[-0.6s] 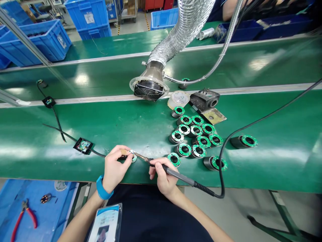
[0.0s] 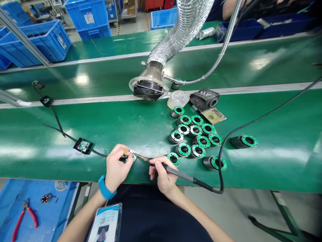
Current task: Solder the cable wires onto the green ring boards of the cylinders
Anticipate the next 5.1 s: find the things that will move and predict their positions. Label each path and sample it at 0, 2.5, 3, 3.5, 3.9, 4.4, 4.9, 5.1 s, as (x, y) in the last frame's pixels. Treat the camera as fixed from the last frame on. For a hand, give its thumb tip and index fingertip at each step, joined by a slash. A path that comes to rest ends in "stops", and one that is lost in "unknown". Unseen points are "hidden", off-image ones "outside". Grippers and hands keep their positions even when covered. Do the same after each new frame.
soldering iron: (174, 172) hidden (214, 106) stops
black cable with module and cylinder: (84, 146) (67, 94) stops
cylinder with green ring board: (177, 84) hidden (110, 103) (136, 143) (140, 160) (147, 193) (139, 159) (133, 169)
left hand: (131, 153)/(132, 158) (148, 83)/(145, 87) (122, 108)/(117, 96) (139, 147)/(140, 126) (128, 149)/(145, 146) (128, 189)/(136, 186) (133, 158)/(128, 161) (135, 159)/(126, 160)

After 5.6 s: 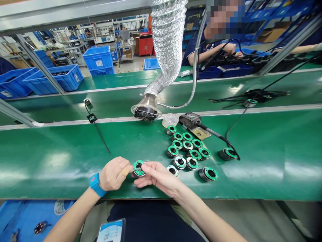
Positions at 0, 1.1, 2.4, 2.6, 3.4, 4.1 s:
cylinder with green ring board: (139, 169) (140, 160) (146, 163) (150, 162) (154, 134) (154, 134)
cylinder with green ring board: (172, 171) (172, 171) (172, 171) (169, 171) (155, 169) (147, 166)
left hand: (128, 171)/(135, 169) (133, 169)/(138, 165) (147, 165)/(144, 154) (152, 161)/(153, 155) (154, 169)/(158, 162) (149, 167)/(151, 158)
right hand: (140, 165)/(134, 170) (142, 159)/(139, 160) (146, 170)/(147, 158) (152, 170)/(158, 156) (155, 177)/(153, 164) (149, 175)/(149, 151)

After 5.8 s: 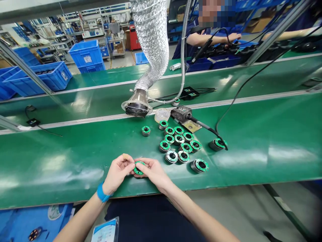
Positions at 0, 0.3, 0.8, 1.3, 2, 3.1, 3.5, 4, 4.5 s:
cylinder with green ring board: (139, 169) (140, 165) (142, 162) (140, 161) (140, 157) (152, 125) stops
cylinder with green ring board: (165, 147) (165, 147) (165, 147) (165, 147) (165, 147) (155, 148) (141, 160) (141, 162) (145, 165)
left hand: (135, 164)/(132, 164) (132, 172)/(138, 169) (133, 163)/(134, 168) (134, 175)/(143, 172) (135, 161)/(134, 166) (147, 143)/(147, 135) (134, 167)/(140, 153) (144, 166)/(144, 156) (145, 175)/(143, 157)
right hand: (136, 165)/(133, 162) (139, 156)/(135, 164) (137, 160)/(138, 150) (142, 155)/(134, 158) (137, 165)/(141, 149) (157, 151)/(155, 149) (139, 166)/(138, 149) (143, 166)/(140, 147) (141, 163)/(136, 156)

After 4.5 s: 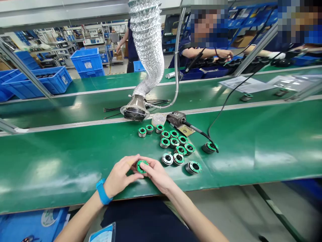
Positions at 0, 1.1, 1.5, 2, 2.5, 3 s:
cylinder with green ring board: (142, 167) (141, 165) (139, 161) (139, 161) (139, 162) (137, 157)
left hand: (142, 175)/(141, 158) (136, 163)/(131, 167) (131, 170)/(137, 167) (136, 164)/(132, 166) (135, 176)/(141, 170) (132, 168)/(136, 164)
right hand: (139, 163)/(134, 158) (139, 162)/(135, 157) (141, 157)/(136, 162) (141, 162)/(136, 159) (140, 164)/(138, 159) (138, 161)/(142, 154)

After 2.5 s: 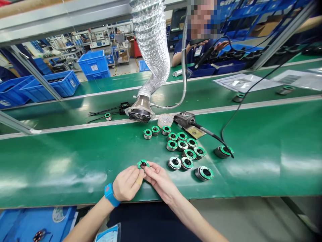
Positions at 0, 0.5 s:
left hand: (139, 180)/(146, 175) (136, 171)/(140, 167)
right hand: (144, 168)/(143, 163) (142, 165)/(147, 157)

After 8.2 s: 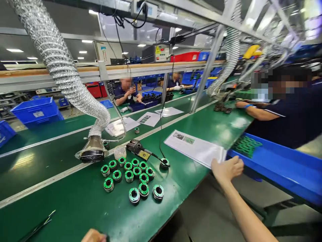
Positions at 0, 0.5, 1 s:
cylinder with green ring board: (137, 130) (137, 130) (131, 135)
right hand: (211, 156)/(229, 152) (136, 132)/(133, 128) (127, 136)/(128, 134)

